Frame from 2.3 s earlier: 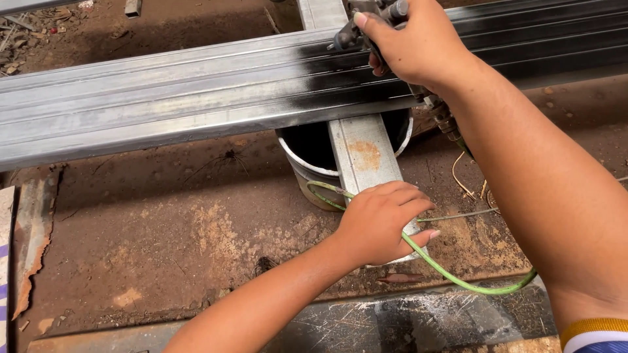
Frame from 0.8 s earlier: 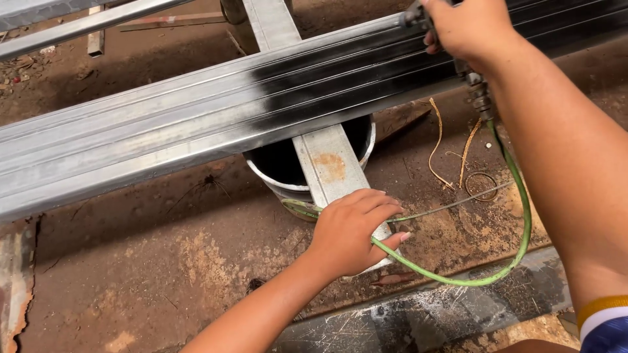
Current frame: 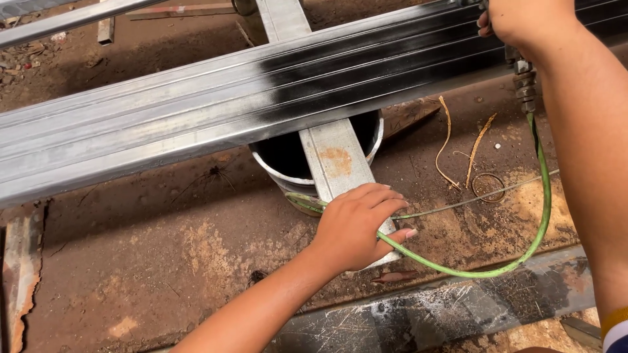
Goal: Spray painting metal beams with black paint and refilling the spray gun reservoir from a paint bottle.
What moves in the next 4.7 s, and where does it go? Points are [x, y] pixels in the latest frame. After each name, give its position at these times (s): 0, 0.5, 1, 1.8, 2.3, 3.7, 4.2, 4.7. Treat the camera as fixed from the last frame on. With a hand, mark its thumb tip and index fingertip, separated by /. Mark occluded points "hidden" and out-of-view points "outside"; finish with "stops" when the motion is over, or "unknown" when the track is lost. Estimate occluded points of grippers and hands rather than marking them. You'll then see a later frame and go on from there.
metal spray gun with paint cup: [485, 6] [430, 15] [354, 25] [310, 32] [329, 28] hidden hidden [446, 65]
green air hose: [466, 275] [458, 279] [447, 277] [438, 266] [441, 270] [462, 268] [457, 270] [452, 277]
right hand: [503, 9]/[482, 18] [442, 5]/[424, 13] [352, 5]/[361, 42] [310, 16]/[309, 39] [331, 17]/[332, 43] unknown

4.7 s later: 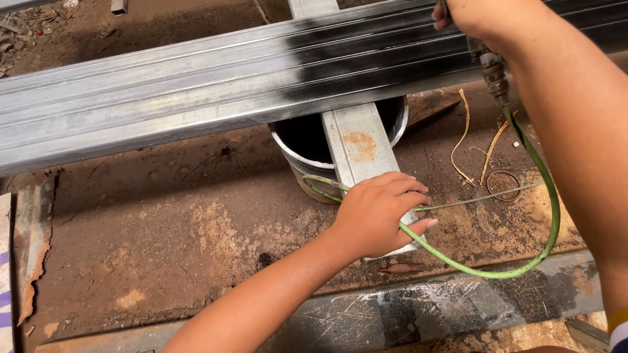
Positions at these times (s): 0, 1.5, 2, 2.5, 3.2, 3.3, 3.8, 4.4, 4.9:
metal spray gun with paint cup: [485, 54] [438, 59] hidden hidden [554, 18] [529, 16] [429, 16] [397, 43] [426, 42]
green air hose: [476, 274] [466, 264] [476, 271] [492, 272] [495, 285] [491, 291] [475, 318] outside [382, 288]
left hand: [433, 222]/[424, 205] [437, 226]/[428, 207] [434, 226]/[431, 207] [434, 226]/[430, 214] [435, 227]/[426, 209] [435, 228]/[426, 210] [428, 234]/[425, 214] [321, 327]/[293, 322] outside
right hand: outside/[429, 22] [400, 2]/[390, 23] unknown

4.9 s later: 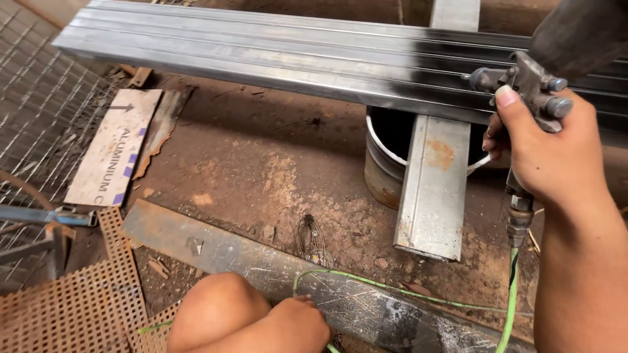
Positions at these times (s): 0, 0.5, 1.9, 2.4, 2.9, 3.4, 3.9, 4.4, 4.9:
metal spray gun with paint cup: [532, 83] [506, 99] [269, 58] [327, 72] [418, 101] [472, 116] [375, 89] [303, 63] [251, 50]
green air hose: [392, 288] [372, 281] [325, 266] [325, 264] [340, 268] [339, 267] [328, 266] [327, 268] [320, 265]
left hand: [321, 349]/[317, 341] outside/[326, 352] [275, 346]/[286, 340] [279, 336]/[288, 329] [297, 342]/[305, 335] [293, 342]/[305, 331] [288, 352]/[299, 343] [290, 352]/[303, 348] outside/[300, 349]
right hand: [503, 89]/[502, 122] [486, 105]/[480, 139] [256, 65]/[261, 85] [317, 77]/[319, 103] [405, 104]/[402, 134] [456, 116]/[448, 141] [363, 92]/[361, 118] [294, 68]/[299, 97] [238, 52]/[243, 76]

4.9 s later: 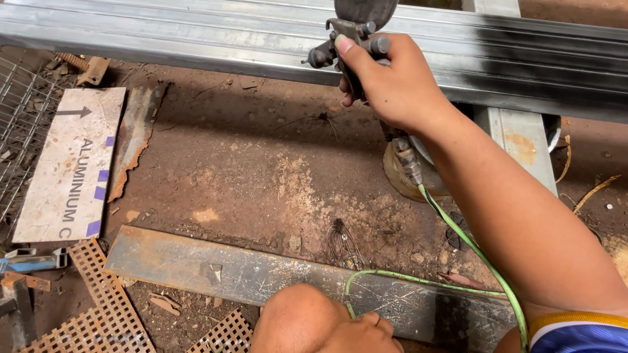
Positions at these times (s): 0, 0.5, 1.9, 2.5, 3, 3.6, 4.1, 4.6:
metal spray gun with paint cup: [351, 37] [337, 33] [613, 145] outside hidden hidden hidden hidden
green air hose: [392, 275] [391, 274] [389, 240] [561, 280] outside hidden hidden hidden
left hand: outside outside [359, 332]/[355, 326] unknown
right hand: [339, 40]/[330, 70] [323, 39]/[312, 62] [597, 153]/[563, 156] outside unknown

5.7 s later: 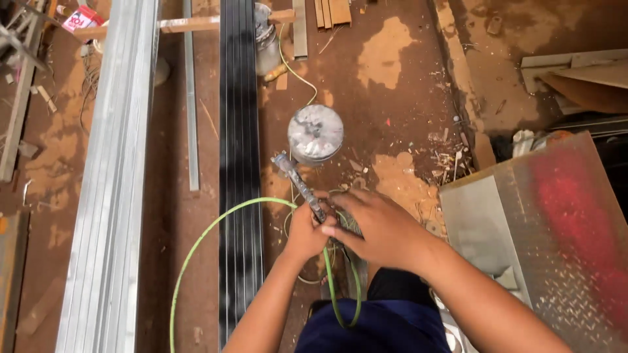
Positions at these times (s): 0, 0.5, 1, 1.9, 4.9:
metal spray gun with paint cup: [302, 182] [298, 55] outside outside outside
green air hose: [253, 201] [283, 70] outside outside outside
left hand: [332, 216]/[331, 214] [329, 69]/[327, 59] outside outside outside

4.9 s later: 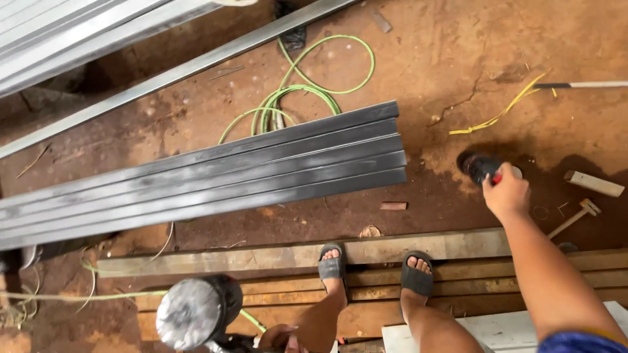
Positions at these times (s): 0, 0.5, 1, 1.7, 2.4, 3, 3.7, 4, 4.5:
metal spray gun with paint cup: [224, 341] outside outside outside outside outside outside outside outside
green air hose: [251, 320] outside outside outside outside outside outside outside outside
black paint bottle with red cap: [481, 168] [350, 341] outside outside outside outside outside outside outside
left hand: [280, 340]/[289, 332] outside outside outside outside outside outside outside outside
right hand: [488, 177]/[497, 179] outside/[369, 340] outside outside outside outside outside outside outside

